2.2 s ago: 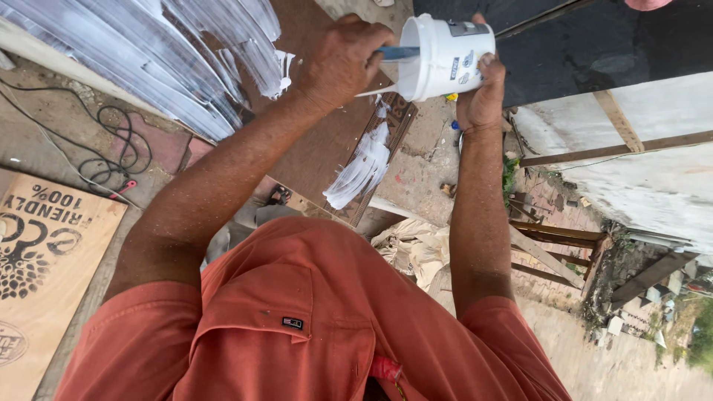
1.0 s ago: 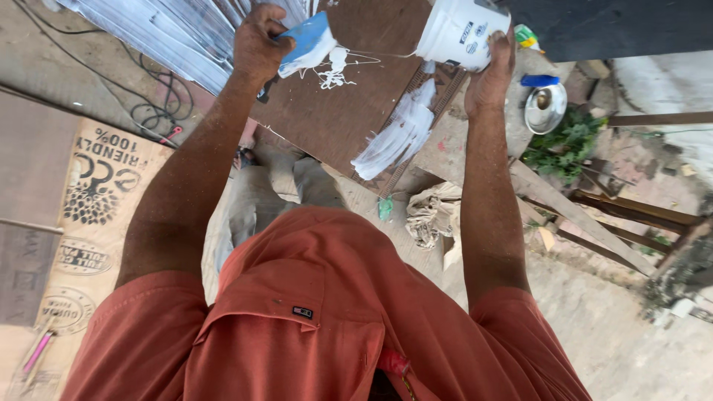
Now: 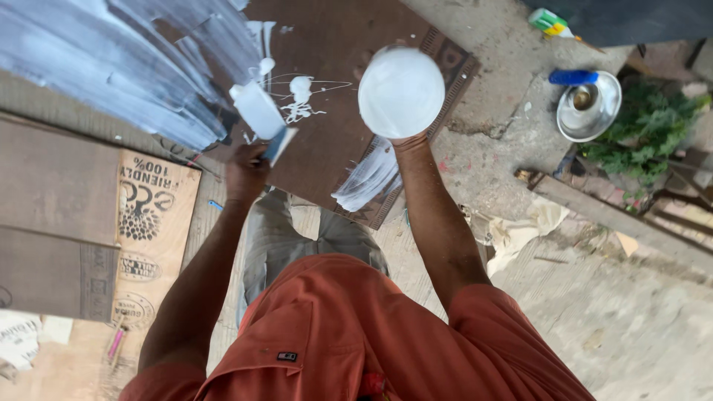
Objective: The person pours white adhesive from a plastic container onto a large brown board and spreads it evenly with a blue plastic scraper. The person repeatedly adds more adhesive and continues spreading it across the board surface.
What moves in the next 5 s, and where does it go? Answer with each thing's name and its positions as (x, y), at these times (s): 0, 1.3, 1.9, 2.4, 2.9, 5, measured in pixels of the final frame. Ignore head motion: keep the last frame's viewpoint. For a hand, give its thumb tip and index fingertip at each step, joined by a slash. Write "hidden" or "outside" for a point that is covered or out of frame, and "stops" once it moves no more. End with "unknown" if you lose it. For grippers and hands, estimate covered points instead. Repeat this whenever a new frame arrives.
white plastic adhesive container: (401, 92) (505, 105) stops
blue plastic scraper: (277, 145) (227, 127) (271, 110) hidden hidden hidden
left hand: (263, 158)/(264, 147) (226, 135)/(217, 128) (265, 128)/(258, 127) unknown
right hand: (432, 84)/(401, 52) (484, 138)/(479, 135) (442, 119)/(448, 124) (442, 129)/(449, 135) (438, 129)/(444, 137) (446, 133)/(447, 141)

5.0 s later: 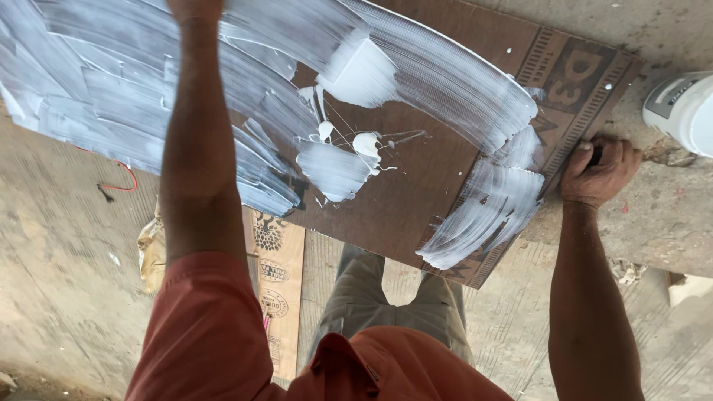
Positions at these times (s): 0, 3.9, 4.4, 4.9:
blue plastic scraper: hidden (368, 69) (401, 87) (443, 117)
right hand: (589, 145)/(591, 151) (574, 144)/(581, 149) (570, 145)/(578, 149) (562, 146)/(570, 152)

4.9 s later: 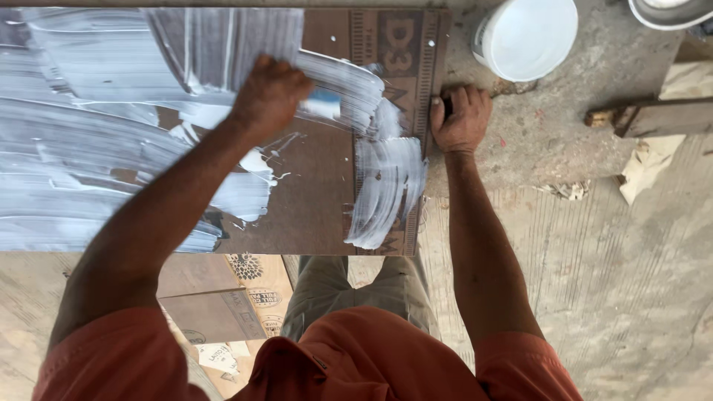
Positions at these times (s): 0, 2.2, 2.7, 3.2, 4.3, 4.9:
blue plastic scraper: (320, 105) hidden (249, 131) hidden hidden hidden
right hand: (437, 96)/(448, 99) (454, 91)/(456, 93) (448, 82)/(449, 81) (450, 81)/(449, 77) (468, 78)/(472, 73) (461, 69)/(464, 64)

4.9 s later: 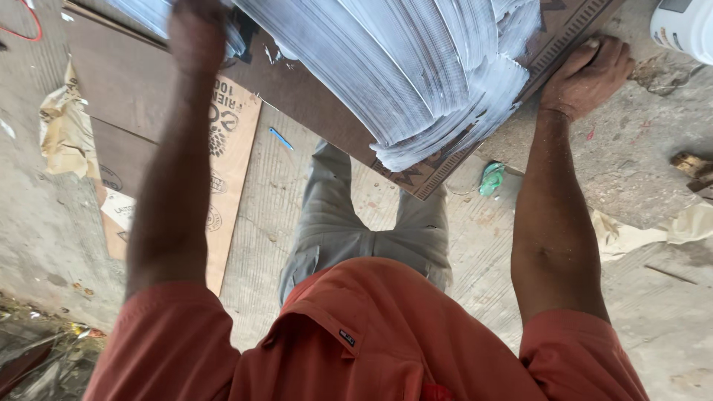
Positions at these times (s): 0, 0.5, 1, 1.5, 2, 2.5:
blue plastic scraper: hidden hidden (292, 79) (259, 58) (221, 50) hidden
left hand: (225, 4)/(223, 9) (315, 113)/(319, 106) (314, 115)/(307, 113) (239, 71)/(246, 69) (188, 53)/(192, 51) unknown
right hand: (596, 43)/(594, 44) (604, 38)/(600, 41) (610, 37)/(606, 37) (615, 33)/(615, 34) (635, 38)/(628, 47) (636, 40)/(624, 52)

